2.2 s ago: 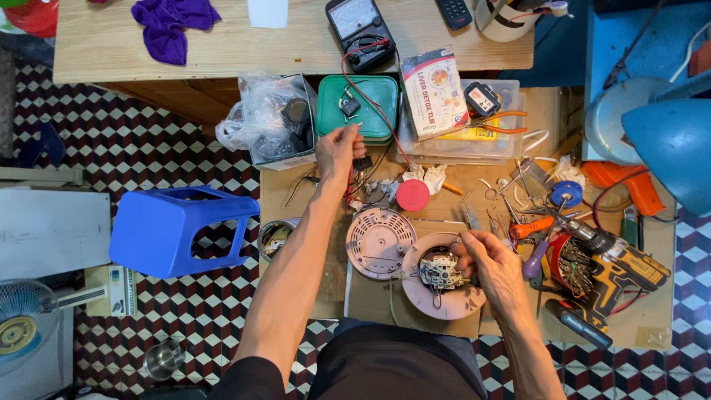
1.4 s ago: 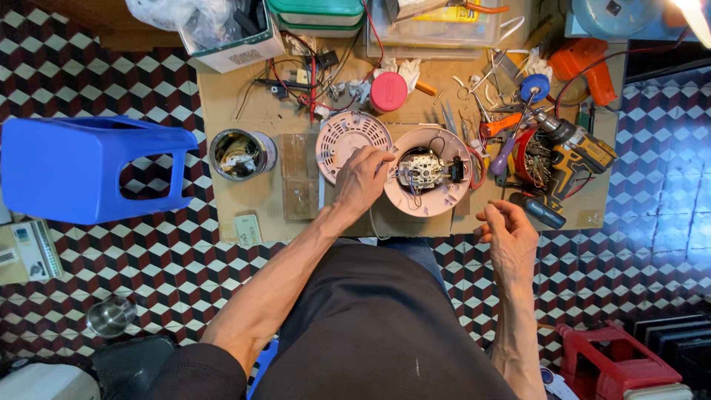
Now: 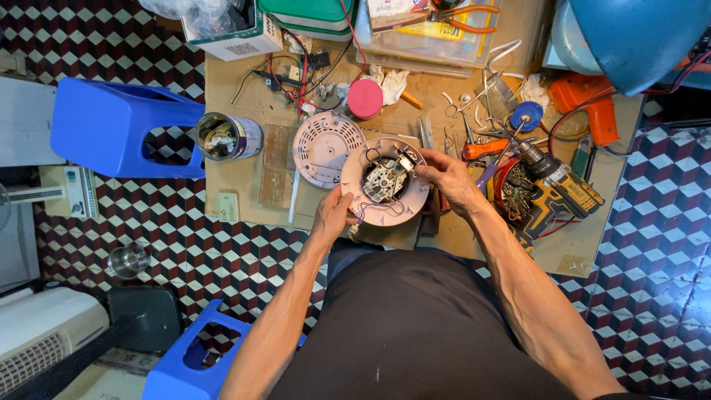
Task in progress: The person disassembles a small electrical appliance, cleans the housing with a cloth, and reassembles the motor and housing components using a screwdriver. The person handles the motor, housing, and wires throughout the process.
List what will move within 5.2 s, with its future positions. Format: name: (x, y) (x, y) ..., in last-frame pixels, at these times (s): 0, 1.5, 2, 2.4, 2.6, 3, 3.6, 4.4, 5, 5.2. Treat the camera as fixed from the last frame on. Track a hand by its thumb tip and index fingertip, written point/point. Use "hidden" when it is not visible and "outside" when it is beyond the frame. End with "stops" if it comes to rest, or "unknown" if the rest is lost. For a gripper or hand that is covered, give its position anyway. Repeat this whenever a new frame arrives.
left hand: (349, 194)/(355, 187) (375, 239)/(376, 230) (401, 246)/(400, 234) (353, 207)/(345, 205) (356, 192)/(341, 177) (357, 192)/(355, 179) (355, 192)/(357, 181) (358, 190)/(368, 192) stops
right hand: (418, 170)/(414, 153) (427, 167)/(428, 161) (421, 193)/(434, 179) (400, 199)/(405, 195) (411, 191)/(414, 190) (408, 198)/(413, 197) (425, 179)/(434, 177) (437, 166)/(428, 179) (444, 167)/(435, 178) (440, 168)/(434, 183)

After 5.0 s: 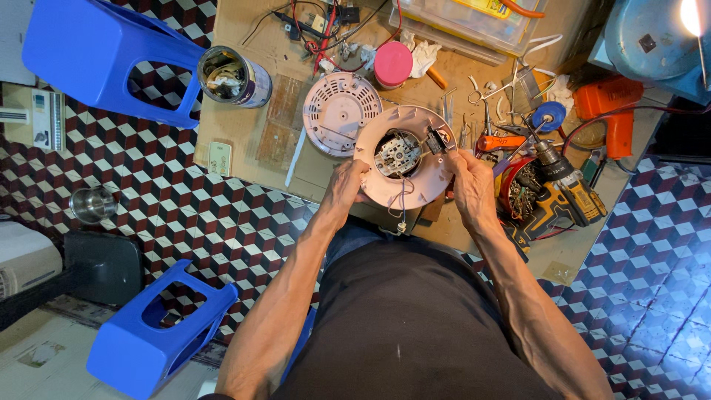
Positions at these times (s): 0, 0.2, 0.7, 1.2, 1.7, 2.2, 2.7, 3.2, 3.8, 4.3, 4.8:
pink conical plastic housing: (404, 157) (404, 159) (399, 163) (399, 163) (401, 169) (402, 163) (406, 180) (410, 179) (406, 187) (430, 253) (420, 261)
left hand: (360, 165)/(371, 170) (362, 163)/(370, 172) (360, 169)/(365, 168) (361, 168)/(367, 161) (361, 171)/(369, 161) (363, 169)/(365, 166) (365, 190)/(365, 190) (366, 187)/(366, 181) (361, 192)/(362, 188) (380, 274)/(401, 259) (393, 212)/(394, 218)
right hand: (456, 152)/(443, 164) (451, 153)/(440, 169) (445, 160)/(443, 145) (444, 162)/(437, 148) (447, 167)/(443, 156) (447, 155)/(443, 148) (446, 173)/(441, 162) (412, 231)/(399, 220) (414, 214)/(413, 201) (428, 225)/(431, 205) (422, 228)/(414, 212)

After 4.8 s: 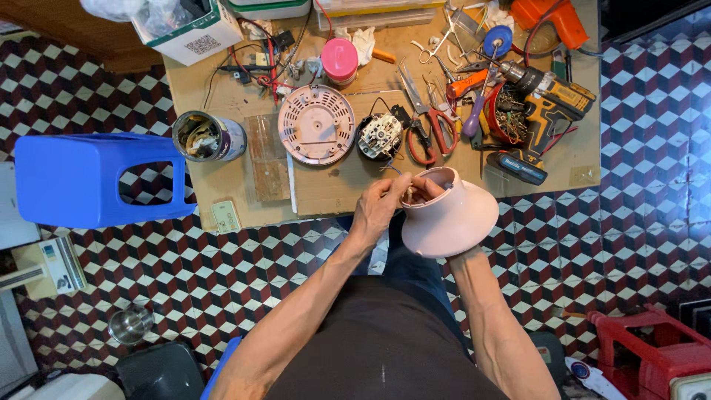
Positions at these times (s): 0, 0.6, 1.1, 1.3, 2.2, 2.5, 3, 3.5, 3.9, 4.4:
pink conical plastic housing: (449, 213) (435, 219) (545, 268) (709, 322) outside outside outside (586, 140) (513, 109) (449, 94)
white power cord: (407, 187) (403, 192) (417, 213) (455, 224) (618, 223) (504, 160) (476, 132) (439, 186) stops
left hand: (402, 176)/(406, 184) (394, 166)/(402, 175) (345, 154)/(360, 160) (335, 156)/(348, 164) (639, 247)/(626, 234) (495, 176)/(497, 205) (494, 175)/(484, 179) (558, 151)/(549, 124) (469, 73)/(474, 113) (373, 92)/(409, 93)
right hand: (436, 182)/(421, 173) (468, 227)/(451, 214) (542, 284)/(558, 268) (683, 331)/outside outside/(710, 253) outside outside (589, 161)/(564, 155) (520, 146)/(512, 156) (484, 99)/(467, 85)

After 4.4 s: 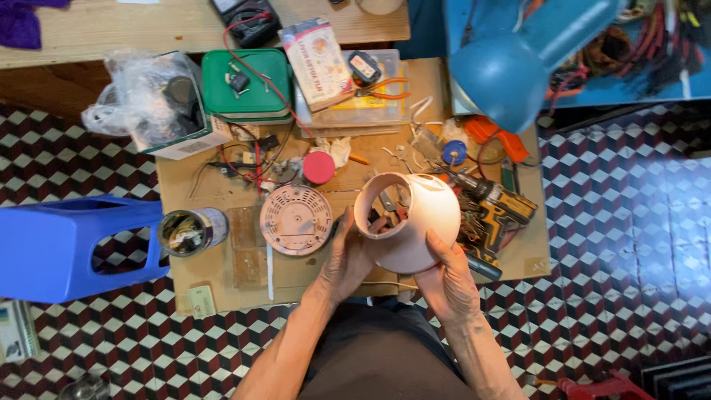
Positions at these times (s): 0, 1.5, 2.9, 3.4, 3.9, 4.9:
pink conical plastic housing: (408, 221) (361, 169) (373, 190) (373, 178) (391, 187) (376, 192)
crumpled white cloth: (338, 150) (342, 155) (378, 153) (363, 172) (388, 189) (392, 171)
left hand: (344, 215)/(376, 209) (352, 199)/(345, 176) (392, 213)/(391, 203) (371, 206)/(373, 199) (388, 219)/(386, 213) (386, 222)/(384, 207)
right hand: (435, 235)/(422, 217) (357, 172)/(357, 146) (387, 160)/(380, 152) (370, 204)/(360, 174) (393, 212)/(385, 190) (399, 175)/(388, 160)

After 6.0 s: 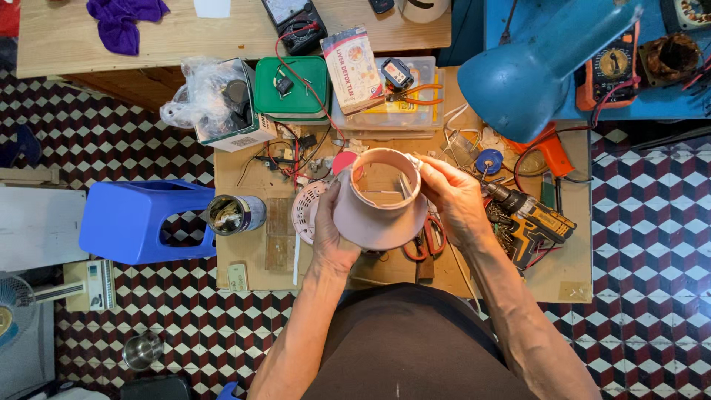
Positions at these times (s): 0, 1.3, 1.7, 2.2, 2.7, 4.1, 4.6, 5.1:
pink conical plastic housing: (381, 200) (362, 178) (371, 203) (383, 231) (386, 231) (271, 246) (193, 201) (215, 210)
crumpled white cloth: (414, 162) (389, 183) (397, 162) (379, 190) (401, 180) (393, 153) stops
left hand: (336, 184)/(352, 173) (311, 186)/(329, 179) (310, 192)/(336, 204) (385, 229)/(384, 216) (375, 221)/(380, 207) (296, 257)/(293, 247) (238, 227)/(229, 208) (238, 242)/(241, 227)
right hand: (424, 169)/(413, 158) (395, 200)/(393, 182) (408, 185)/(404, 163) (395, 192)/(385, 184) (418, 187)/(411, 177) (437, 207)/(463, 179) (427, 225)/(455, 207) (418, 236)/(438, 218)

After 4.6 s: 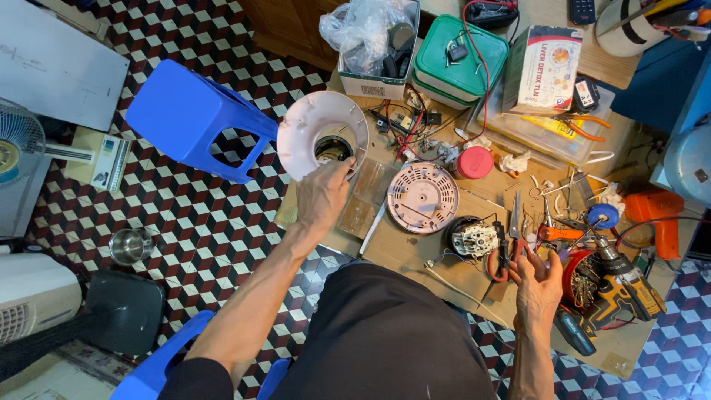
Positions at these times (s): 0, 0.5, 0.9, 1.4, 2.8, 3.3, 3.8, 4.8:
pink conical plastic housing: (322, 138) (326, 154) (328, 154) (326, 176) stops
electric motor with wired switch: (472, 239) (472, 239) (472, 239) (475, 255) (448, 256) (449, 259) (464, 260) (468, 263)
left hand: (348, 183)/(353, 161) (330, 195)/(342, 182) (345, 201)/(347, 169) (458, 261)/(462, 236) (466, 280)/(455, 237) (458, 276)/(453, 243) (462, 266)/(461, 228) (473, 246)/(473, 240)
right hand: (524, 258)/(551, 252) (510, 266)/(530, 255) (508, 273)/(530, 265) (490, 287)/(510, 279) (478, 251)/(479, 250) (486, 261)/(486, 258) (507, 273)/(513, 258) (509, 260)/(504, 246)

